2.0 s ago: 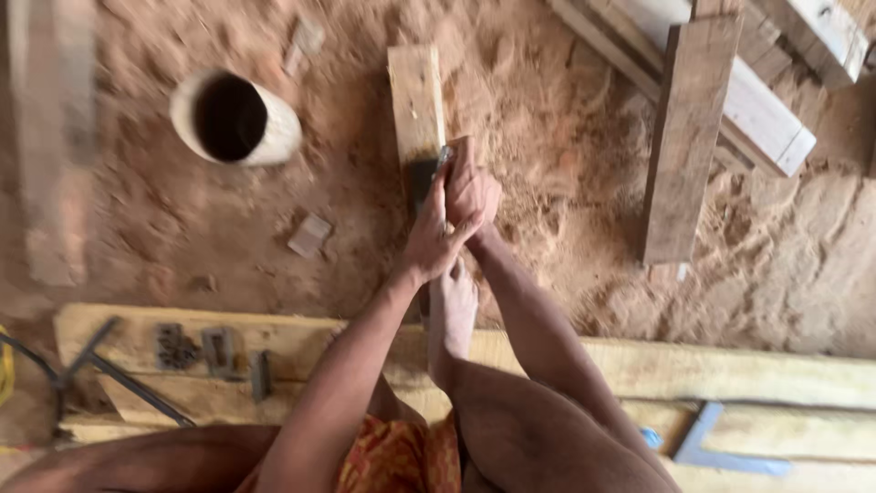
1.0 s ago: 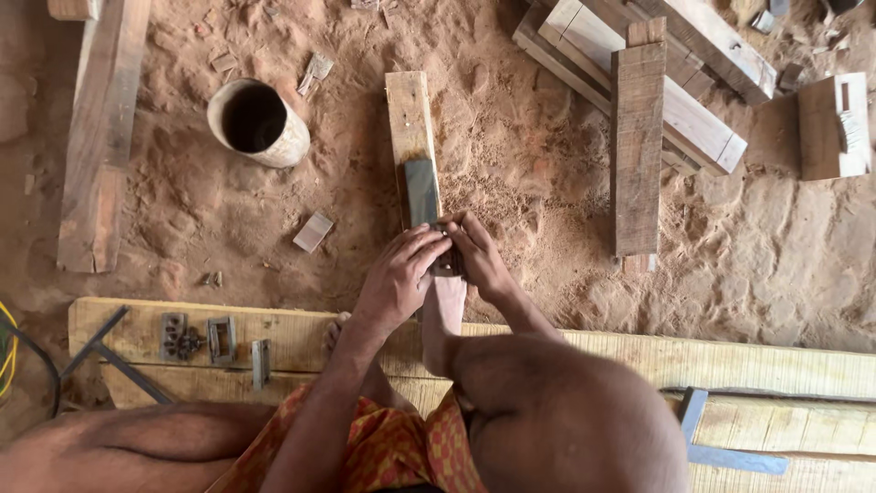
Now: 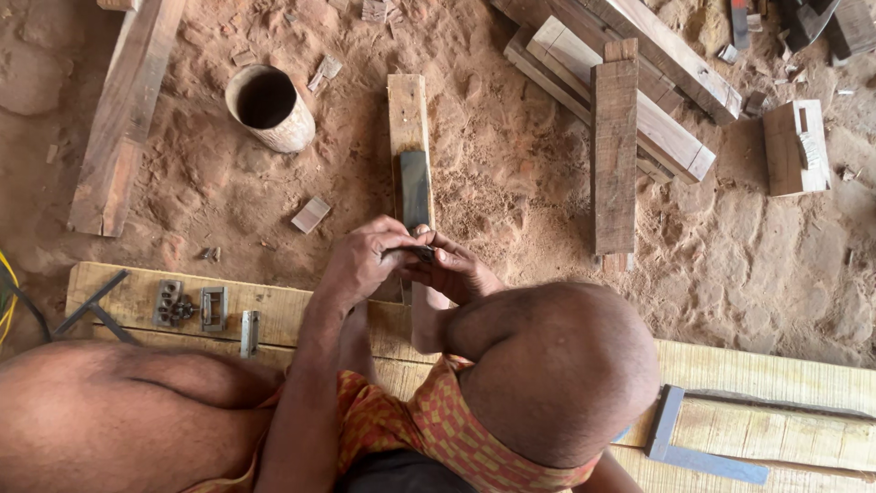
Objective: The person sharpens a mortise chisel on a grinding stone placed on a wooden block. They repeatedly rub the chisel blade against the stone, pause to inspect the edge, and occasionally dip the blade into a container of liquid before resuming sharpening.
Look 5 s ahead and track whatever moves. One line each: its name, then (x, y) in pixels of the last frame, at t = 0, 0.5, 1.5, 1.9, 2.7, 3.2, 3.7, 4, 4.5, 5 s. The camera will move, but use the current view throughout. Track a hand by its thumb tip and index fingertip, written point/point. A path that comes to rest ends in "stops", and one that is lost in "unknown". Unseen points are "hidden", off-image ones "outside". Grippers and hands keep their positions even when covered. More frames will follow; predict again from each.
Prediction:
metal blade in holder with holes: (419, 252) (434, 233) (449, 233) (433, 229) (436, 234) (433, 241) (439, 234) (434, 233) (421, 242) (417, 247)
left hand: (410, 258)/(420, 239) (429, 238)/(425, 215) (422, 224)/(429, 226) (454, 226)/(427, 220) (449, 239)/(429, 223) (404, 224)/(409, 224) (429, 231)/(428, 234) (428, 229)/(426, 229) (405, 245)/(411, 221) (396, 240)/(406, 221)
right hand: (438, 254)/(414, 238) (457, 234)/(432, 228) (481, 225)/(441, 223) (599, 344)/(531, 325) (620, 379)/(553, 353) (531, 253)/(475, 220) (629, 410)/(571, 369) (621, 399)/(561, 359) (450, 234)/(416, 230) (448, 244)/(416, 240)

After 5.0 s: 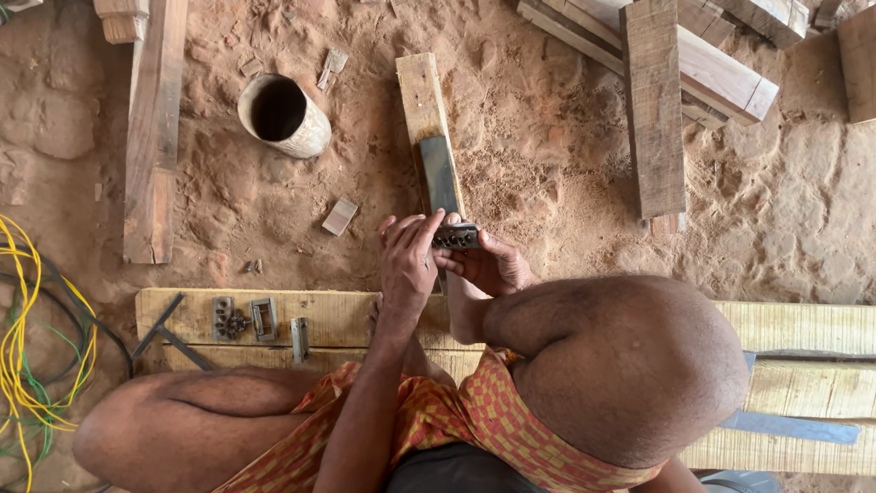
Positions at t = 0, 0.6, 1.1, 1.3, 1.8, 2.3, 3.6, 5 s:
metal blade in holder with holes: (453, 237) (447, 237) (448, 238) (448, 237) (446, 236) (450, 233) (461, 167) (446, 167)
left hand: (431, 232)/(439, 211) (424, 235)/(432, 220) (427, 236)/(434, 223) (429, 232)/(435, 214) (432, 231)/(441, 218) (432, 235)/(448, 214) (471, 208)/(469, 175) (449, 188)/(448, 171)
right hand: (485, 230)/(452, 229) (478, 242)/(446, 228) (474, 240)/(447, 230) (469, 242)/(446, 229) (467, 240)/(447, 230) (466, 238)/(446, 228) (472, 190)/(469, 160) (450, 190)/(448, 166)

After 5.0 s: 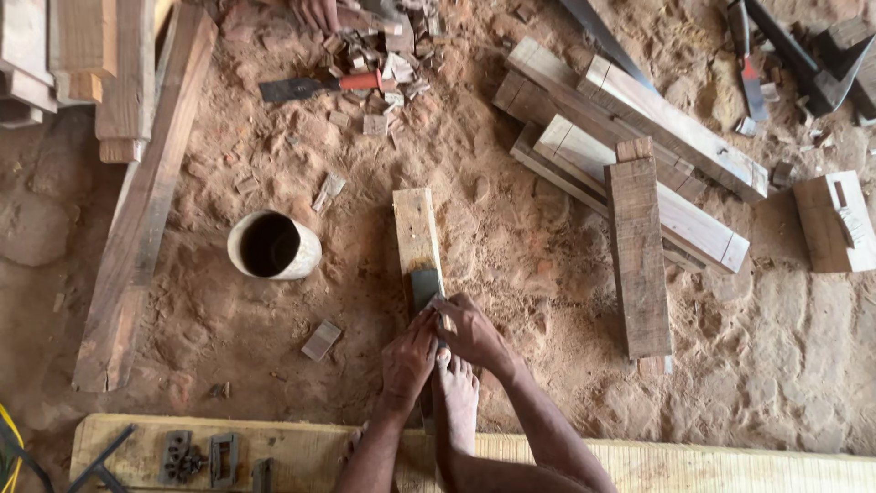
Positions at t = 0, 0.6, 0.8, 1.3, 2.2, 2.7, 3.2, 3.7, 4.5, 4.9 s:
metal blade in holder with holes: (433, 305) (434, 304) (432, 304) (433, 314) (431, 346) (434, 348) (435, 352) (434, 350) (433, 297) (429, 292)
left hand: (434, 330)/(434, 313) (436, 337)/(434, 315) (437, 337)/(434, 313) (439, 345)/(435, 319) (441, 367)/(438, 343) (441, 371)/(442, 340) (447, 374)/(443, 349) (441, 369)/(441, 343) (435, 324)/(436, 297) (433, 324)/(435, 295)
right hand: (436, 328)/(435, 301) (442, 296)/(443, 295) (444, 292)/(442, 294) (443, 300)/(443, 298) (441, 321)/(445, 322) (451, 325)/(449, 325) (453, 329)/(450, 329) (451, 328)/(447, 322) (449, 285)/(440, 285) (441, 271)/(441, 270)

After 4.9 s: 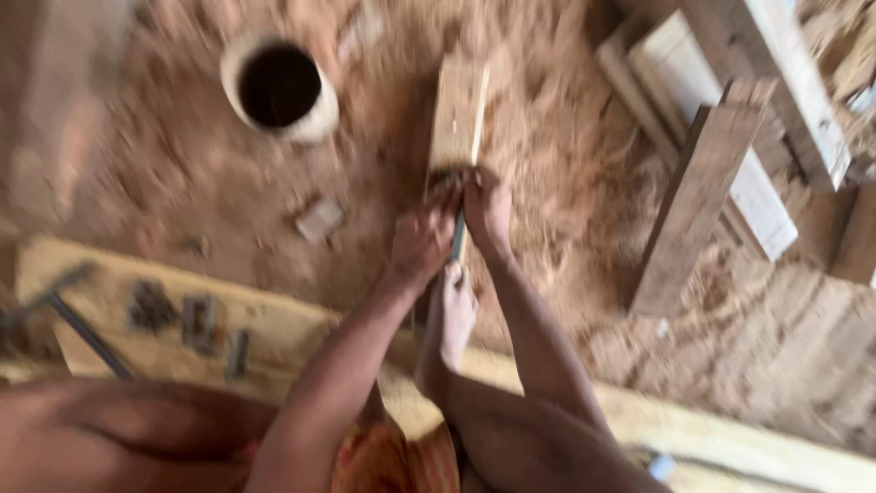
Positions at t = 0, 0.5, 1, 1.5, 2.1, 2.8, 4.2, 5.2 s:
metal blade in holder with holes: (449, 186) (447, 187) (457, 185) (464, 186) (462, 216) (452, 230) (444, 254) (444, 251)
left hand: (444, 223)/(455, 192) (436, 212)/(451, 187) (455, 209)/(474, 183) (454, 211)/(477, 184) (455, 234)/(477, 208) (439, 251)/(458, 232) (442, 277)/(458, 249) (448, 274)/(456, 243)
right hand: (469, 167)/(467, 165) (466, 169)/(452, 170) (483, 165)/(475, 168) (489, 166)/(477, 167) (484, 199)/(474, 195) (478, 207)/(464, 219) (461, 241)/(448, 245) (461, 229)/(448, 231)

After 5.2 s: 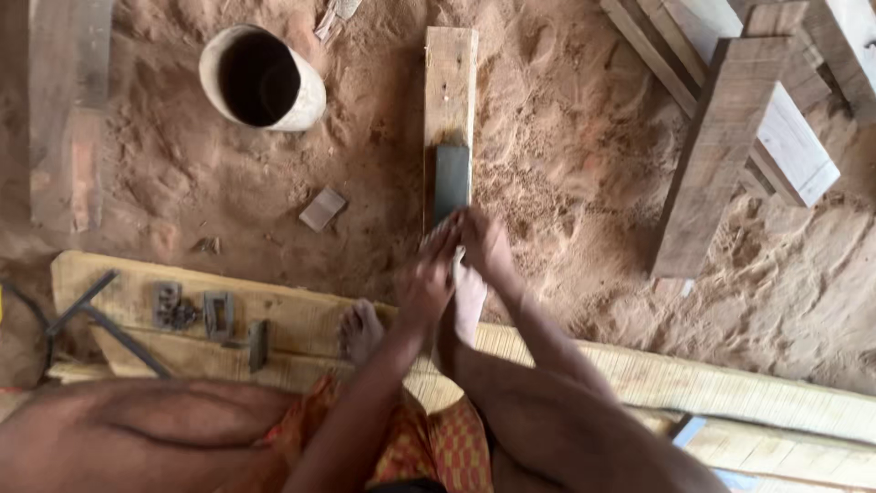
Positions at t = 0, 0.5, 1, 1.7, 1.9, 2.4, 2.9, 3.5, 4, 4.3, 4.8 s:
metal blade in holder with holes: (448, 225) (445, 226) (446, 222) (453, 181) (455, 164) (452, 167) (446, 187) (444, 213) (456, 203) (472, 157) (476, 166)
left hand: (455, 248)/(459, 216) (454, 247)/(456, 218) (446, 241)/(454, 217) (449, 225)/(452, 203) (449, 190)/(464, 160) (447, 202)/(454, 170) (450, 224)/(453, 196) (452, 241)/(452, 211) (460, 227)/(469, 198) (460, 179)/(480, 158) (464, 189)/(484, 164)
right hand: (464, 201)/(451, 204) (466, 207)/(454, 215) (463, 207)/(450, 216) (462, 158)/(458, 165) (471, 155)/(459, 165) (464, 158)/(451, 161) (457, 178)/(446, 182) (461, 202)/(448, 206) (477, 183)/(465, 192) (490, 149)/(476, 150) (495, 145)/(482, 147)

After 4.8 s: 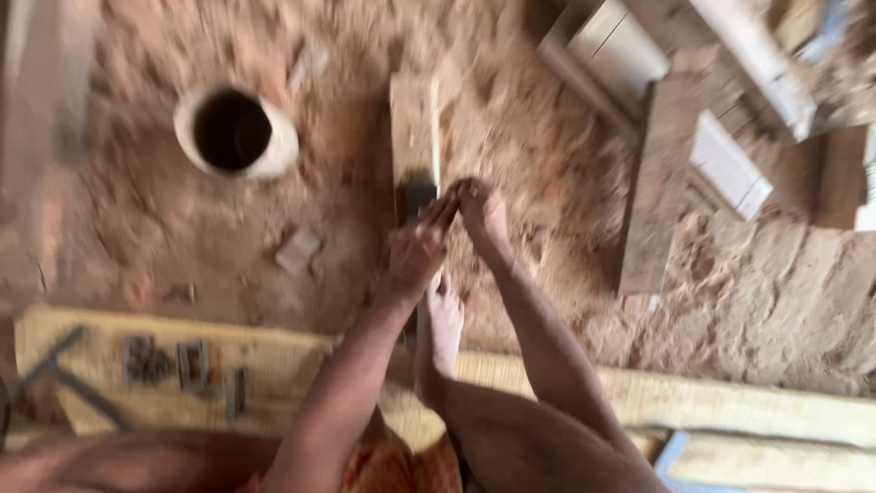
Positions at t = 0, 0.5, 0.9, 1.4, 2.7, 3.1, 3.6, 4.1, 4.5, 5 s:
metal blade in holder with holes: (445, 200) (459, 268) (427, 305) (417, 315) (466, 285) (463, 281) (452, 280) (453, 277) (455, 273) (466, 280)
left hand: (435, 222)/(452, 198) (447, 292)/(460, 277) (419, 302)/(421, 297) (427, 327)/(420, 304) (431, 294)/(438, 280) (453, 295)/(441, 286) (477, 291)/(434, 278) (431, 269)/(437, 272) (438, 275)/(436, 267) (447, 308)/(447, 291)
right hand: (461, 180)/(448, 183) (475, 258)/(460, 254) (438, 304)/(419, 299) (435, 317)/(411, 300) (584, 455)/(557, 426) (608, 444)/(581, 417) (603, 439)/(576, 414) (602, 438)/(574, 413) (601, 435)/(574, 411) (600, 429)/(573, 406)

